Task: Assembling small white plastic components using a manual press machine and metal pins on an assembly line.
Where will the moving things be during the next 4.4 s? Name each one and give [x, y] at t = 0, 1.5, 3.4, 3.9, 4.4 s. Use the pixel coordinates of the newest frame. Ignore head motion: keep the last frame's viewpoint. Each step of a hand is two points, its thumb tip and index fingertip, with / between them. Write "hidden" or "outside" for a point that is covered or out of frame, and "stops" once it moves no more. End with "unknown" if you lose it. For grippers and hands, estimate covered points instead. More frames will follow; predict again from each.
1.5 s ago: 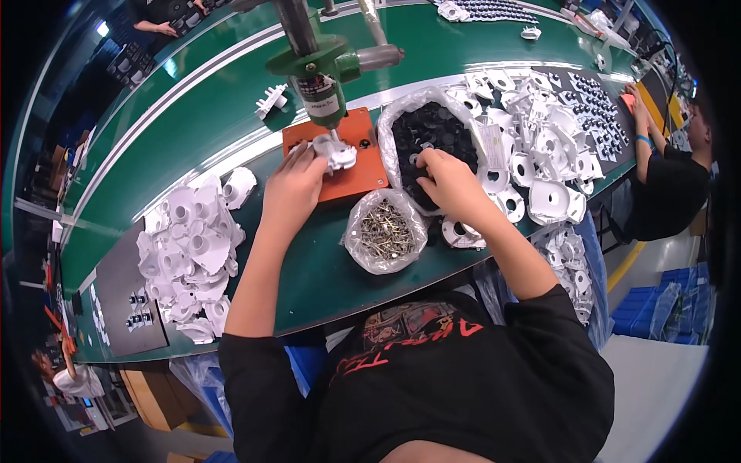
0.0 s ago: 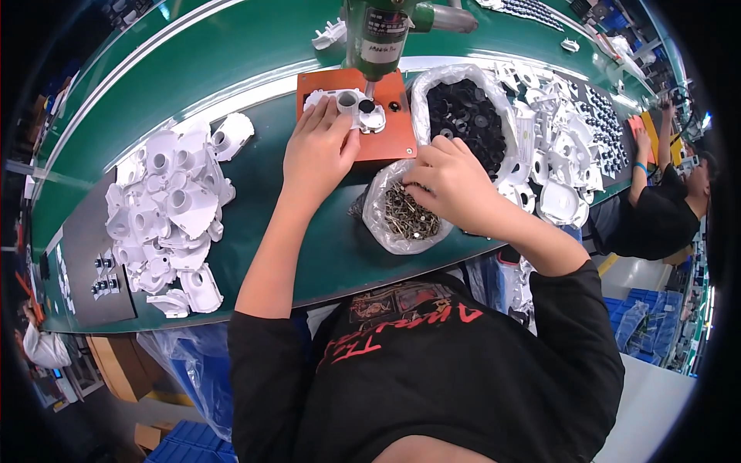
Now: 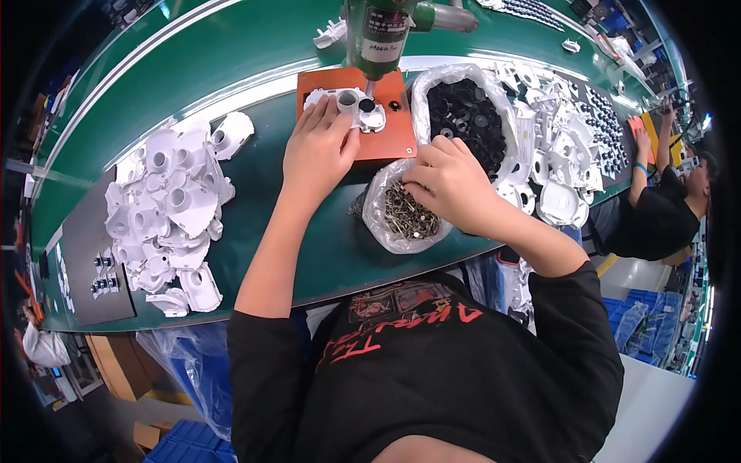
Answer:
white plastic housing with tube: [353, 110] [355, 112] [332, 110] [327, 117] [370, 105]
metal press lever with red knob: outside outside outside [493, 64] outside
left hand: [351, 129]/[343, 115] [352, 129]/[343, 115] [352, 128]/[343, 113] [343, 137]/[337, 123] [346, 111]/[329, 93]
right hand: [412, 187]/[412, 179] [412, 184]/[413, 178] outside [507, 345]/[509, 313] unknown

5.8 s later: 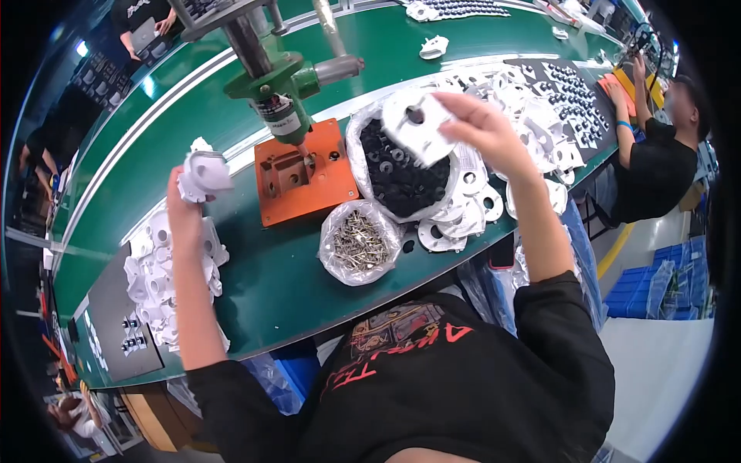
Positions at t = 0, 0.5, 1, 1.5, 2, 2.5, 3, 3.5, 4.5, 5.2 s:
white plastic housing with tube: [205, 175] [303, 239] [299, 207] [304, 160] [297, 163] stops
white plastic plate with hole: [418, 124] [333, 240] [313, 211] hidden hidden hidden hidden hidden hidden hidden
small black rubber disc: hidden hidden hidden [418, 130] [325, 144] [318, 151] [313, 160] stops
metal pin: hidden hidden hidden hidden hidden hidden hidden hidden [350, 228] [347, 167]
left hand: [192, 176]/[196, 165] [290, 222]/[311, 199] [301, 215]/[290, 206] [314, 172]/[313, 156] [325, 184]/[308, 162] [327, 187]/[303, 164] stops
right hand: [441, 126]/[427, 94] [353, 242]/[337, 195] [368, 228]/[365, 187] [424, 129]/[420, 120] [342, 139]/[341, 134] [326, 151]/[328, 146] [330, 170]/[320, 154] [343, 182]/[341, 176] [367, 230]/[359, 225] [352, 165]/[351, 162]

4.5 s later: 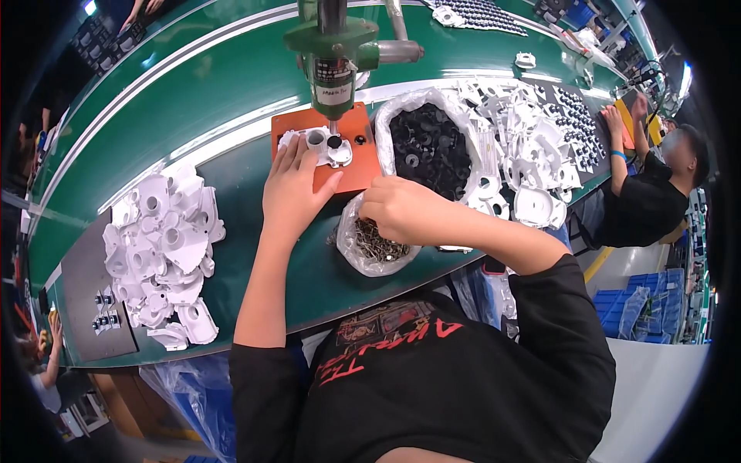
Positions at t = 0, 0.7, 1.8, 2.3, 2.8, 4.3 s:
metal press lever with red knob: [395, 16] [395, 16] [395, 16] outside [502, 39] [394, 20]
white plastic housing with tube: [321, 146] [318, 146] [313, 147] [316, 146] [327, 139] [285, 212]
small black rubber disc: [335, 141] [335, 141] [335, 141] [335, 141] [335, 141] [296, 183]
metal pin: [361, 219] [364, 156] [332, 135] hidden hidden hidden
left hand: [335, 172]/[310, 146] [335, 173]/[310, 143] [332, 175]/[307, 147] [338, 174]/[314, 148] [347, 172]/[313, 134] [313, 217]/[301, 171]
right hand: [378, 223]/[371, 217] [371, 154]/[369, 151] [343, 148]/[337, 137] unknown

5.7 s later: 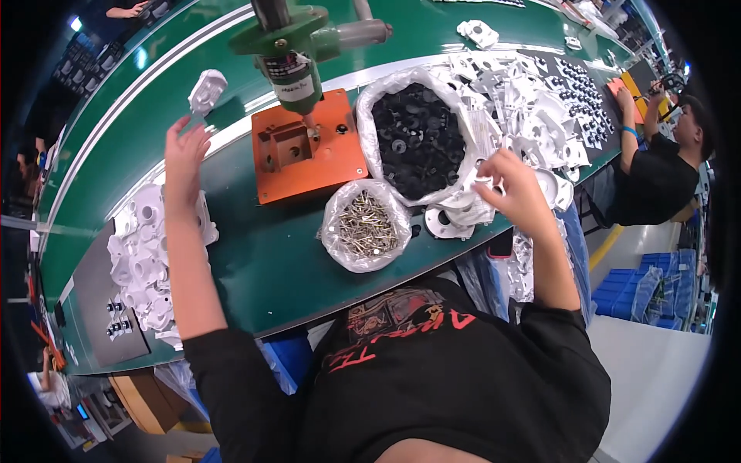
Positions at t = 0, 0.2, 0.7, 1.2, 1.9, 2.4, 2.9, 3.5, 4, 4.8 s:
white plastic housing with tube: hidden hidden [153, 246] [194, 233] [252, 250] [263, 262] [318, 264] [350, 257] [369, 252] [357, 231]
white plastic plate with hole: hidden hidden hidden hidden hidden hidden [548, 138] [490, 187] [387, 223] [371, 235]
left hand: [199, 134]/[187, 121] [190, 224]/[168, 195] [164, 239]/[148, 225] [191, 232]/[161, 209] [249, 252]/[230, 222] [252, 272]/[244, 235] [313, 278]/[291, 235] [352, 271]/[323, 242] [379, 270]/[345, 244] [361, 252]/[331, 220]
right hand: [479, 189]/[481, 173] [484, 222]/[486, 184] [476, 222]/[469, 171] [479, 213]/[472, 167] [491, 167]/[481, 152] [510, 130]/[506, 131] [542, 136]/[552, 126] [520, 164]/[497, 132] [415, 258]/[392, 214] [383, 274]/[370, 211]

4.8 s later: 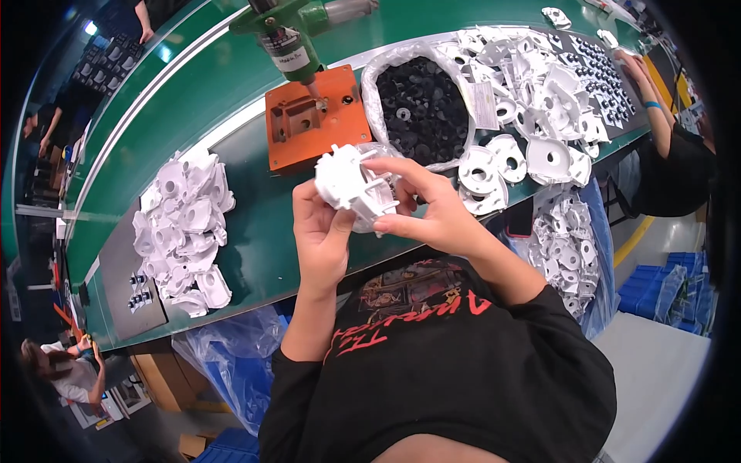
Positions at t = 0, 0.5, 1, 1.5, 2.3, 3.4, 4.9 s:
white plastic housing with tube: [351, 185] [300, 151] [311, 113] [317, 111] stops
white plastic plate with hole: [365, 190] [307, 161] hidden hidden hidden hidden hidden
small black rubber disc: [422, 197] [422, 197] [422, 189] [362, 96] [319, 103] [313, 106] [313, 106]
metal pin: hidden hidden hidden hidden hidden [366, 191] [348, 101]
left hand: [354, 205]/[326, 175] [301, 185]/[283, 164] [302, 134]/[301, 126] [315, 131]/[310, 125] [333, 139]/[313, 124] [331, 137]/[310, 123] [333, 137]/[311, 117]
right hand: [377, 230]/[365, 168] [431, 178]/[436, 152] [430, 192]/[431, 184] [374, 100]/[369, 90] [337, 108]/[334, 101] [379, 194]/[373, 187] [351, 95]/[357, 98]

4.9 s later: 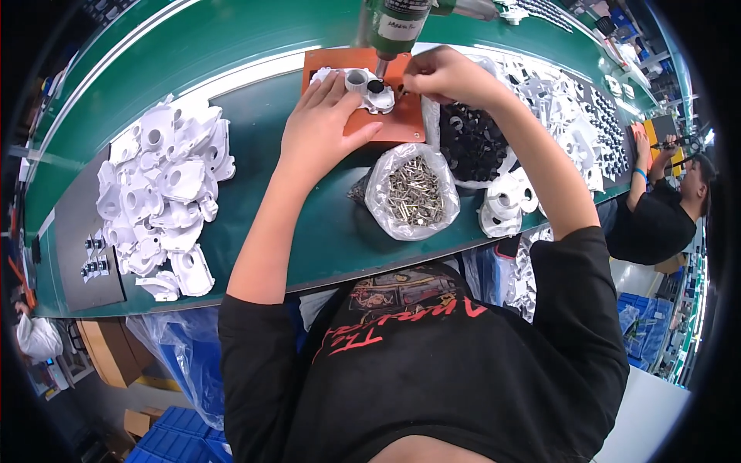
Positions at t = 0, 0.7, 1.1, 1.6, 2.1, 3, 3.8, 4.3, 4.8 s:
metal press lever with red knob: hidden hidden hidden [559, 32] outside stops
white plastic housing with tube: [361, 89] [350, 87] [326, 85] [331, 78] [384, 85] [336, 30] stops
white plastic housing with tube: hidden hidden hidden hidden hidden [192, 153] [147, 166] [380, 218] [400, 200]
white plastic plate with hole: hidden hidden hidden hidden [508, 198] [507, 189] [539, 189] [404, 193] [423, 188]
metal pin: [403, 91] [380, 79] hidden hidden hidden hidden hidden hidden hidden
left hand: [374, 123]/[353, 95] [375, 124]/[355, 96] [378, 125]/[360, 94] [381, 127]/[367, 91] [362, 102]/[342, 70] [206, 160]/[186, 147] [127, 185]/[126, 174] [316, 164]/[323, 141] [375, 172]/[340, 149]
right hand: [410, 86]/[412, 91] [382, 78]/[383, 75] [411, 48]/[414, 50] [531, 121]/[534, 127] unknown

